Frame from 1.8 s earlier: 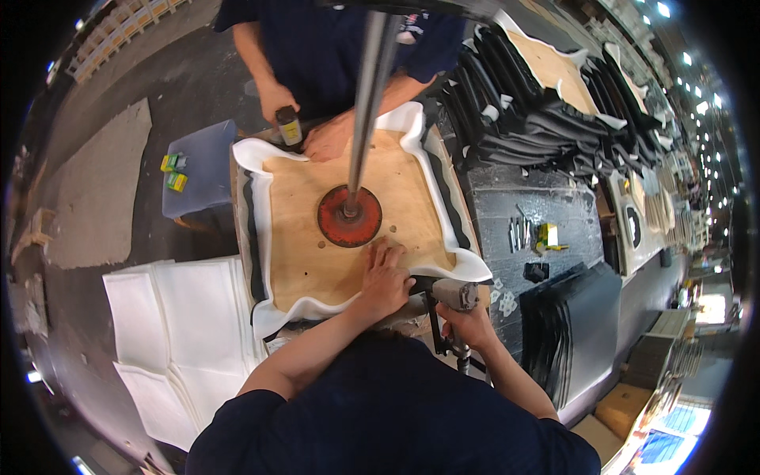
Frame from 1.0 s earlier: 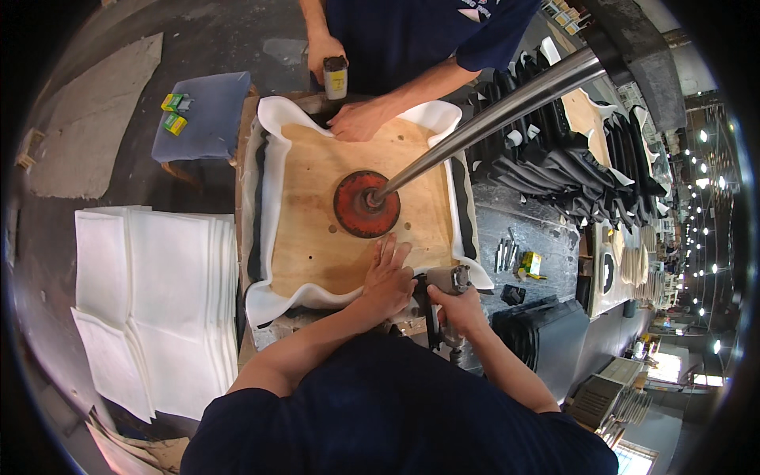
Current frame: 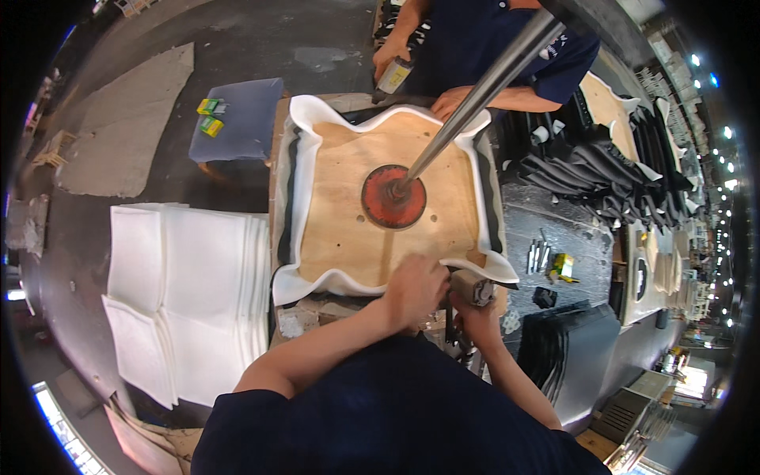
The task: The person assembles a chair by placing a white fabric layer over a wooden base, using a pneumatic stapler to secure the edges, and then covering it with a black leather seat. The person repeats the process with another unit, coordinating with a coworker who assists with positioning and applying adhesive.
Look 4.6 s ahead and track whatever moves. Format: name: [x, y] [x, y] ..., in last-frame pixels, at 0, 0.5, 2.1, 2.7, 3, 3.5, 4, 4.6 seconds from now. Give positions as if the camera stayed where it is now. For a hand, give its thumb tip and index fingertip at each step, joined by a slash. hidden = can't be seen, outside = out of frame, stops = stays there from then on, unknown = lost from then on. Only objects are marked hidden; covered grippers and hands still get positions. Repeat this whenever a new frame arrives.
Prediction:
grey pneumatic stapler: [468, 293] [464, 296] [396, 306] [392, 295] [440, 317] [474, 282] [471, 274] [467, 276]
left hand: [441, 296]/[438, 288] [347, 301]/[347, 291] [369, 288]/[360, 290] [371, 285]/[361, 288] [393, 290]/[391, 277] [438, 277]/[432, 263] [441, 271]/[438, 267] [437, 276]/[432, 270]
right hand: [451, 294]/[456, 291] [446, 294]/[453, 295] [375, 306]/[383, 305] [372, 295]/[380, 301] [423, 311]/[427, 308] [457, 284]/[461, 287] [453, 277]/[464, 283] [452, 281]/[461, 284]

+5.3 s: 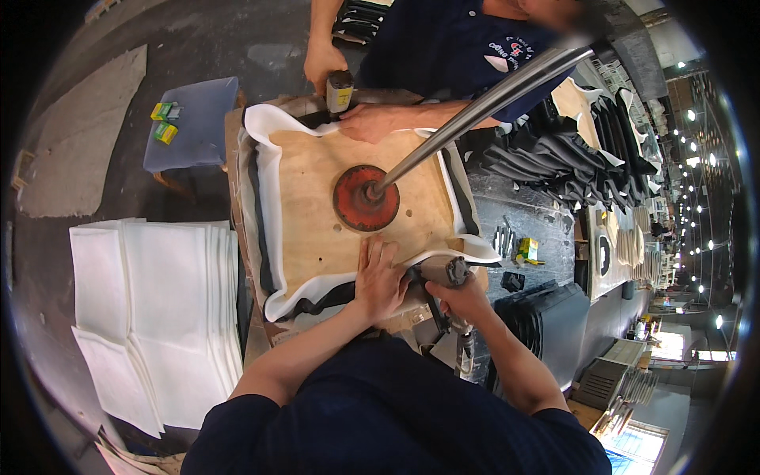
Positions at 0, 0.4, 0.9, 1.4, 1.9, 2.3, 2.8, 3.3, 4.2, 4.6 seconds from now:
grey pneumatic stapler: [442, 277] [438, 278] [436, 282] [438, 284] [436, 285] [431, 287] [429, 286] [421, 288] [418, 296] [419, 297]
left hand: [408, 280]/[403, 273] [409, 280]/[402, 275] [403, 281]/[395, 277] [397, 291]/[385, 279] [398, 284]/[390, 281] [397, 284]/[389, 282] [389, 288]/[379, 283] stops
right hand: [426, 285]/[436, 282] [420, 286]/[433, 280] [419, 291]/[427, 290] [422, 289]/[428, 290] [418, 292]/[426, 295] [415, 295]/[423, 298] [411, 292]/[419, 299] [404, 294]/[412, 298] [400, 303]/[408, 297] [400, 305]/[407, 297]

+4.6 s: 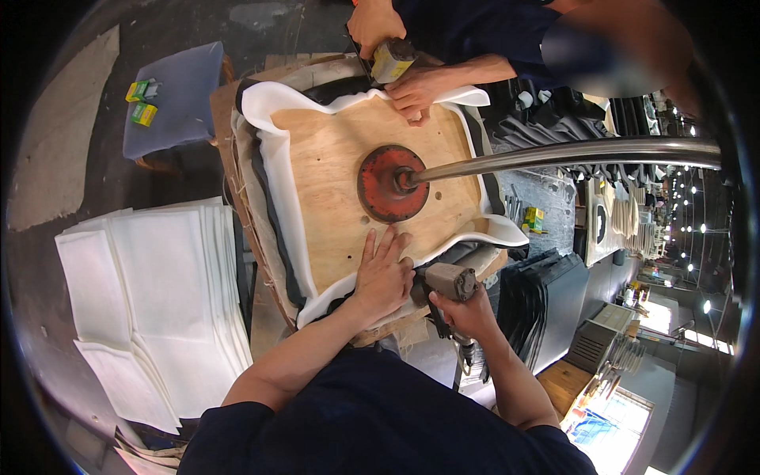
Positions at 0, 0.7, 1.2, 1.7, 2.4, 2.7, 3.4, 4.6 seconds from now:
grey pneumatic stapler: [448, 286] [447, 291] [440, 286] [439, 293] [434, 297] [433, 290] [436, 295] [444, 307]
left hand: [411, 274]/[405, 270] [404, 276]/[400, 270] [400, 278]/[396, 272] [400, 276]/[397, 275] [397, 271]/[397, 267] [394, 285]/[390, 245] [389, 284]/[386, 245] [404, 307]/[415, 277]
right hand: [430, 295]/[434, 285] [428, 297]/[434, 288] [422, 290]/[429, 281] [418, 300]/[425, 290] [414, 303]/[422, 296] [415, 295]/[422, 289] [416, 302]/[422, 295] [429, 306]/[434, 299]

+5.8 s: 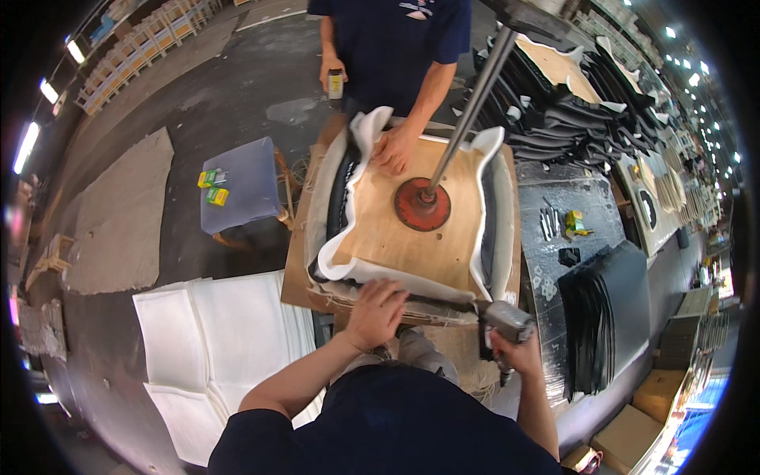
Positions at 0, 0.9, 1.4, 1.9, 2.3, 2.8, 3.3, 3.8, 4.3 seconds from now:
grey pneumatic stapler: [505, 325] [493, 316] [495, 311] [491, 312] [495, 309] [498, 307] [502, 301] [507, 294] [500, 274]
left hand: [404, 312]/[407, 293] [446, 303]/[442, 294] [462, 291]/[462, 282] [452, 300]/[450, 285] [463, 294]/[463, 281] [472, 287]/[467, 280] [475, 281]/[471, 275] stops
right hand: [488, 333]/[491, 320] [476, 314]/[491, 295] [478, 313]/[491, 292] [477, 312]/[487, 302] [481, 309]/[492, 292] [483, 309]/[493, 297] [488, 307]/[494, 301] [493, 295]/[495, 297] [487, 276]/[492, 280]

